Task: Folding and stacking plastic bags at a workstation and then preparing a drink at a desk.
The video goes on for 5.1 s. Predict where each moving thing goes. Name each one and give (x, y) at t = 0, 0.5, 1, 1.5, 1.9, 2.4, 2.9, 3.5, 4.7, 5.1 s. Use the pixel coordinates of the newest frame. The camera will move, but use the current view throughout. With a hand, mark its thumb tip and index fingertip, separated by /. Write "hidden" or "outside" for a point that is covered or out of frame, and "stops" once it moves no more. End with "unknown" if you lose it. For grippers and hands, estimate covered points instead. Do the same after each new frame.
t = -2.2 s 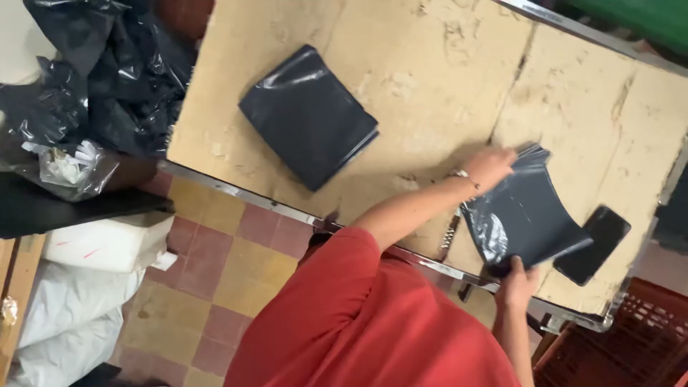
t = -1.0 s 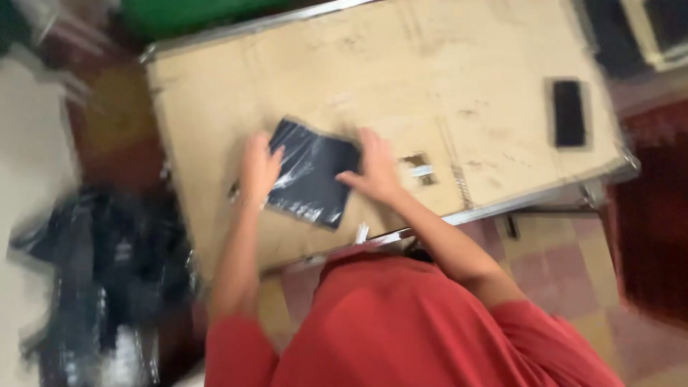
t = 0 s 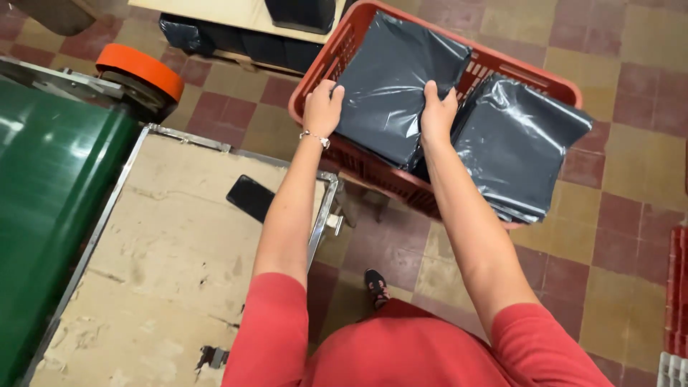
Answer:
folded black plastic bags: (398, 86) (396, 86) (386, 102) (376, 96) hidden hidden hidden hidden hidden hidden
black plastic bags: hidden hidden hidden hidden hidden outside (46, 236) (154, 243) stops
left hand: (342, 86)/(339, 88) (343, 81)/(338, 86) (402, 141)/(358, 100) (255, 207)/(244, 198) outside outside outside outside outside outside
right hand: (429, 80)/(435, 77) (439, 68)/(469, 55) (360, 80)/(368, 42) (269, 122)/(266, 109) (120, 242)/(118, 245) (77, 239)/(86, 244) (110, 252)/(122, 248) outside/(165, 381) outside outside

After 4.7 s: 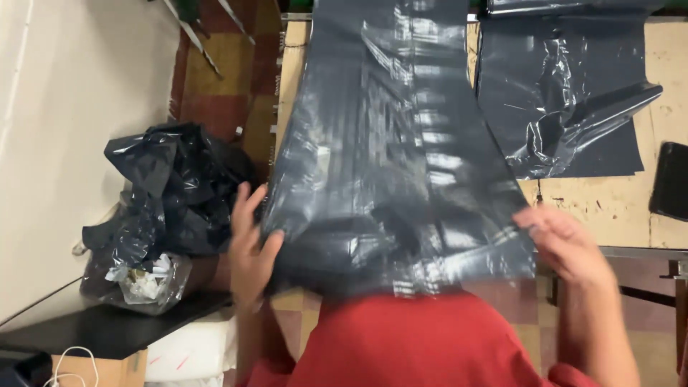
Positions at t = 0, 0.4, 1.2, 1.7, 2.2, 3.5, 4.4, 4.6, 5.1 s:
black plastic bags: (392, 156) (403, 115) (401, 81) (394, 84) (397, 127) (398, 145) (399, 165) (385, 145) (382, 148)
black plastic bags: (564, 91) (564, 91) (564, 91) (564, 91) (564, 91) (564, 91) (564, 91) (564, 91) (556, 105)
left hand: (278, 231)/(274, 202) (268, 126)/(271, 109) (416, 92)/(410, 64) (381, 71)/(390, 61) (294, 76)/(314, 90) (350, 213)/(345, 217) (360, 149)/(349, 148) (385, 130)/(371, 109) (579, 153)/(570, 157)
right hand: (534, 232)/(521, 221) (556, 121)/(563, 118) (450, 21)/(477, 5) (453, 27)/(459, 22) (474, 140)/(466, 128) (377, 208)/(371, 179) (457, 189)/(449, 190) (603, 143)/(609, 141) (675, 78)/(683, 64)

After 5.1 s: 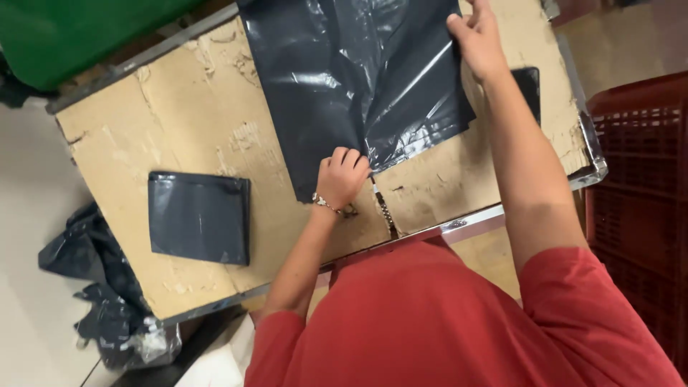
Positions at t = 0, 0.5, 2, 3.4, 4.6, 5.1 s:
black plastic bags: (355, 86) (356, 94) (356, 108) (365, 150) (405, 171) (419, 148)
left hand: (368, 159)/(359, 169) (369, 182)/(365, 186) (258, 89)/(248, 84) (241, 129)/(273, 121) (395, 207)/(383, 201) (362, 144)/(350, 155)
right hand: (447, 16)/outside (435, 95)/(425, 82) (405, 39)/(415, 40) (435, 153)/(424, 157) (382, 260)/(369, 237) (453, 180)/(434, 179)

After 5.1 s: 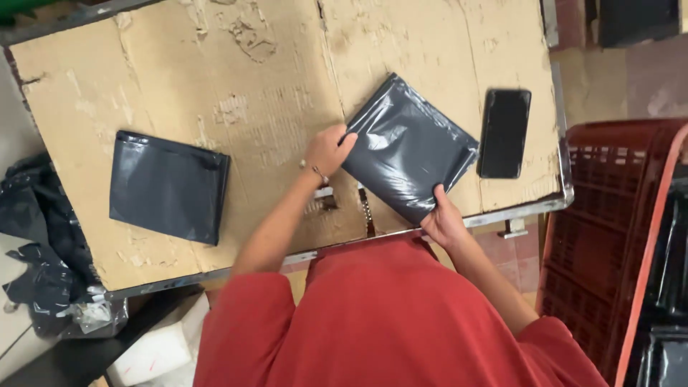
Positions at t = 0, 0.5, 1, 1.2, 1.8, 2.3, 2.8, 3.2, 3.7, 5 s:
black plastic bags: (170, 187) (170, 187) (170, 187) (167, 191) (187, 247) (672, 292) outside outside hidden hidden
black plastic bags: (410, 147) (408, 169) (183, 178) (175, 181) (199, 235) (682, 292) outside outside outside hidden
left hand: (356, 135)/(342, 144) (350, 215)/(327, 212) (113, 180)/(106, 177) (124, 176)/(102, 179) (192, 265)/(188, 229) (646, 259)/(652, 226) outside outside outside (178, 122)/(181, 118)
right hand: (438, 183)/(420, 179) (415, 191)/(423, 185) (205, 196)/(211, 183) (206, 204)/(198, 179) (226, 264)/(229, 192) outside outside outside outside (353, 72)/(344, 67)

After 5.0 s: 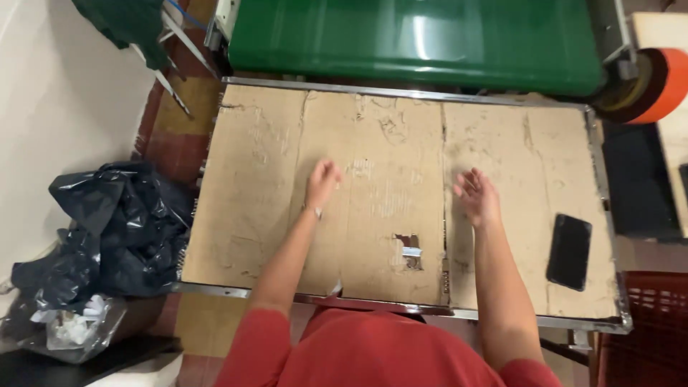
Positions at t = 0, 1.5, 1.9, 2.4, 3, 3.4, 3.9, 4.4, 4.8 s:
black plastic bags: hidden (286, 175) (272, 164) (311, 147) (307, 159) (317, 169) (310, 192) (309, 208) (312, 209)
left hand: (336, 167)/(336, 165) (240, 274)/(240, 268) (233, 164)/(220, 130) (244, 219)/(237, 224) (303, 201)/(291, 181) (333, 177)/(331, 161) (237, 150)/(271, 156) (236, 236)/(235, 207) (237, 243)/(242, 235)
right hand: (483, 174)/(473, 170) (358, 221)/(380, 197) (378, 204)/(380, 200) (371, 208)/(390, 193) (372, 172)/(388, 150) (358, 122)/(372, 87) (370, 189)/(370, 181) (374, 245)/(366, 212) (378, 243)/(374, 235)

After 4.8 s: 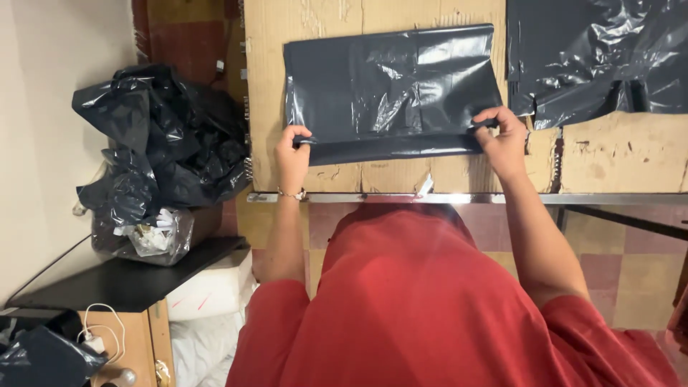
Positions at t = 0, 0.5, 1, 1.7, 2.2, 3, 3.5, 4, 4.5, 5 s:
black plastic bags: (392, 95) (398, 98) (435, 118) (382, 111) (371, 104) stops
black plastic bags: (600, 56) (600, 56) (600, 56) (629, 23) outside outside (649, 11) outside (582, 40) (608, 29)
left hand: (305, 147)/(310, 137) (335, 169)/(333, 169) (362, 67)/(374, 101) (376, 64)/(361, 50) (545, 113)/(566, 62) outside outside (487, 109)/(461, 99) (496, 129)/(471, 111) outside
right hand: (477, 129)/(476, 119) (418, 153)/(413, 146) (448, 157)/(439, 165) outside outside outside outside outside (662, 1)/outside outside

